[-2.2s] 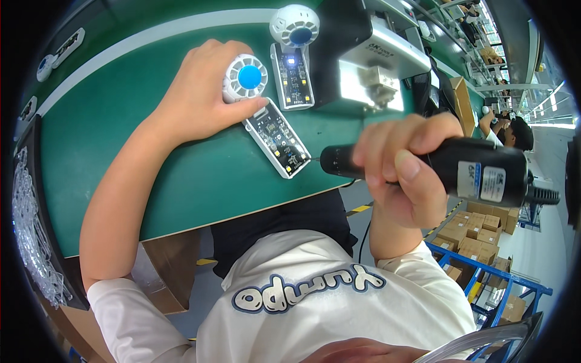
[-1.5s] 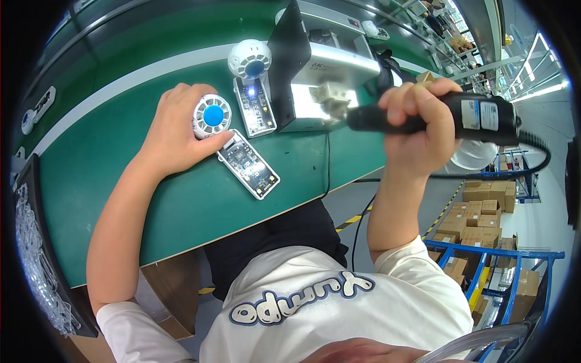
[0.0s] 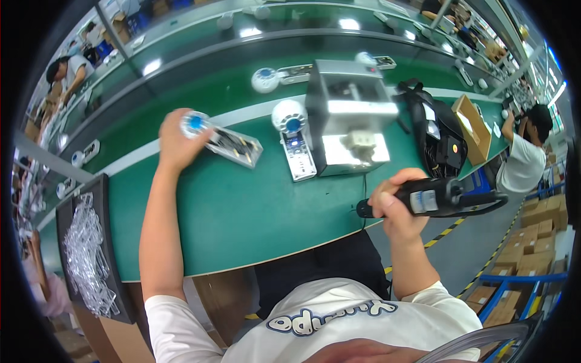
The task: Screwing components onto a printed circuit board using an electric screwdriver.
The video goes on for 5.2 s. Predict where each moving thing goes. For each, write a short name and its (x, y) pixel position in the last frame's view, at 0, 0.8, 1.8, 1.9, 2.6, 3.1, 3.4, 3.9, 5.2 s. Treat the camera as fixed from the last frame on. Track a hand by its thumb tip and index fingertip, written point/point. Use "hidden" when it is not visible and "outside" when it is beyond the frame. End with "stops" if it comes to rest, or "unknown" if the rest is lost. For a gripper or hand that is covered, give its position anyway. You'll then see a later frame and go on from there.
black electric screwdriver: (416, 199) (384, 169) (386, 170) (388, 169) (351, 185) (346, 162) (347, 165) (347, 164) (351, 156)
white handheld fan with blue cap and exposed circuit board: (221, 139) (45, 192) stops
left hand: (210, 130)/(192, 116) (218, 120)/(206, 126) (225, 120)/(216, 124) (226, 120)/(217, 124) (222, 119)/(211, 124) (223, 120)/(212, 126) (223, 119)/(213, 125) stops
right hand: (388, 194)/(397, 175) (347, 185)/(358, 163) (361, 172)/(366, 152) (361, 171)/(367, 151) (311, 198)/(321, 174) (318, 176)/(323, 142) (315, 178)/(324, 149) (319, 175)/(325, 147) (327, 168)/(335, 132)

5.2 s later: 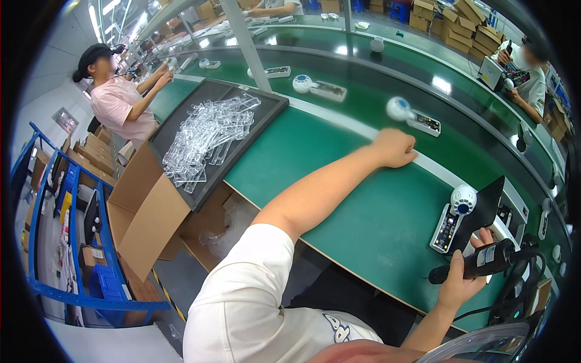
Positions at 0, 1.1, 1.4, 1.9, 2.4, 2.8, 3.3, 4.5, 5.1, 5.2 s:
black electric screwdriver: (477, 261) (477, 262) (477, 263) (477, 262) (477, 260) (491, 259) (492, 257) hidden (478, 264) (479, 266)
left hand: (414, 157)/(404, 153) (415, 157)/(405, 153) (413, 156)/(404, 152) (413, 155)/(403, 151) (433, 148)/(423, 146) (484, 343)/(477, 315) outside/(441, 346) (447, 359)/(438, 338) (434, 353)/(468, 353) (438, 346)/(473, 345)
right hand: (458, 256)/(481, 237) (460, 256)/(486, 236) (460, 257)/(483, 238) (458, 255)/(472, 244) (457, 255)/(474, 246) (453, 255)/(472, 245) (456, 253)/(472, 245) (458, 256)/(474, 247) stops

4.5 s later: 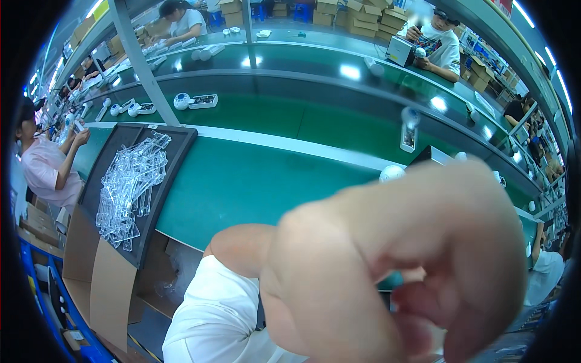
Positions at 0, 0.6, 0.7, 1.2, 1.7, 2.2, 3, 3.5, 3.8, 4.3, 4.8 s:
black electric screwdriver: hidden (429, 233) (431, 234) (429, 231) (432, 235) (430, 233) (428, 228) (444, 261) (474, 267) (484, 252) (442, 255)
white handheld fan with blue cap and exposed circuit board: (409, 130) (409, 130) (409, 130) (409, 130) (409, 130) (353, 110) (325, 200) (318, 205) (352, 239) (350, 242) (354, 244)
left hand: (416, 362)/(398, 347) (413, 340)/(449, 328) (414, 331)/(452, 318) (394, 346)/(435, 330) (402, 345)/(446, 323) (352, 121)/(332, 107) (321, 232)/(299, 221) (337, 193)/(341, 174) (350, 225)/(359, 200) (347, 232)/(356, 208) (353, 230)/(360, 208)
right hand: (406, 233)/(419, 220) (402, 236)/(416, 224) (404, 236)/(418, 224) (405, 234)/(419, 222) (406, 235)/(421, 222) (399, 235)/(416, 221) (399, 238)/(412, 227) (416, 259)/(432, 229) (456, 257)/(472, 247) (473, 237)/(486, 225) (432, 249)/(444, 220)

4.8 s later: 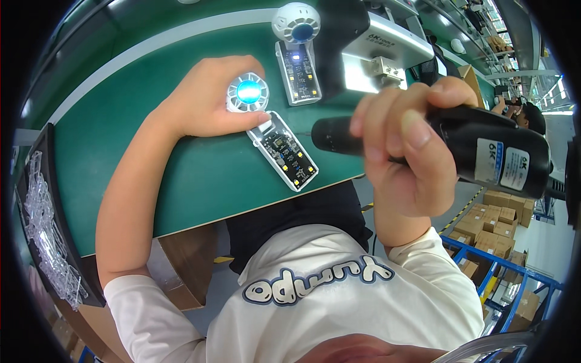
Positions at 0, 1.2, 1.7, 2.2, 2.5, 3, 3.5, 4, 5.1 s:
black electric screwdriver: (445, 145) (454, 140) (408, 113) (404, 113) (389, 114) (383, 103) (417, 93) (504, 149) (413, 145)
right hand: (418, 130)/(432, 68) (456, 127)/(467, 67) (394, 99)/(391, 37) (399, 104)/(391, 33) (382, 112)/(380, 42) (362, 139)/(358, 72) (389, 120)/(397, 51) (508, 136)/(518, 114) (399, 128)/(399, 46)

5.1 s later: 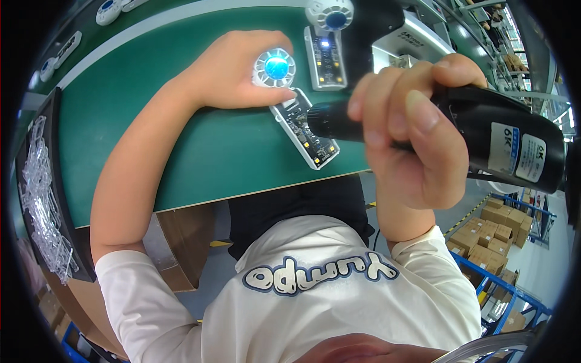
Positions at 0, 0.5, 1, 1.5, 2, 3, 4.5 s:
black electric screwdriver: (445, 132) (424, 73) (514, 132) (481, 160) (459, 150) (503, 109) (475, 160)
white handheld fan with blue cap and exposed circuit board: (295, 112) (275, 105) (329, 107) (319, 95) (303, 99) (314, 105) (270, 95)
left hand: (281, 92)/(284, 56) (288, 94)/(287, 56) (276, 96)/(279, 59) (269, 82)/(271, 48) (264, 85)/(269, 50) (263, 88)/(263, 53) (271, 80)/(271, 47)
right hand: (432, 116)/(441, 44) (356, 66)/(358, 11) (514, 100)/(524, 88) (476, 149)/(491, 107) (435, 137)/(449, 89) (487, 77)/(494, 58) (479, 170)/(500, 123)

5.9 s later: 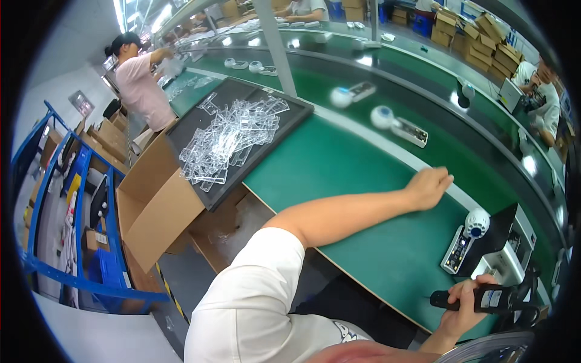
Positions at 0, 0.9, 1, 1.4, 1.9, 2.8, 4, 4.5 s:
black electric screwdriver: (477, 299) (479, 294) (481, 294) (479, 295) (475, 293) (474, 282) stops
left hand: (449, 179)/(441, 183) (447, 211)/(438, 206) (447, 212)/(439, 207) (451, 206)/(444, 202) (451, 211)/(435, 206) (446, 190)/(451, 190) (436, 184)/(441, 185) (434, 186)/(436, 192)
right hand: (469, 284)/(480, 274) (465, 280)/(478, 270) (467, 280)/(481, 270) (466, 280)/(480, 270) (457, 280)/(473, 270) (453, 272)/(469, 260) (454, 270)/(471, 259) (448, 273)/(466, 262)

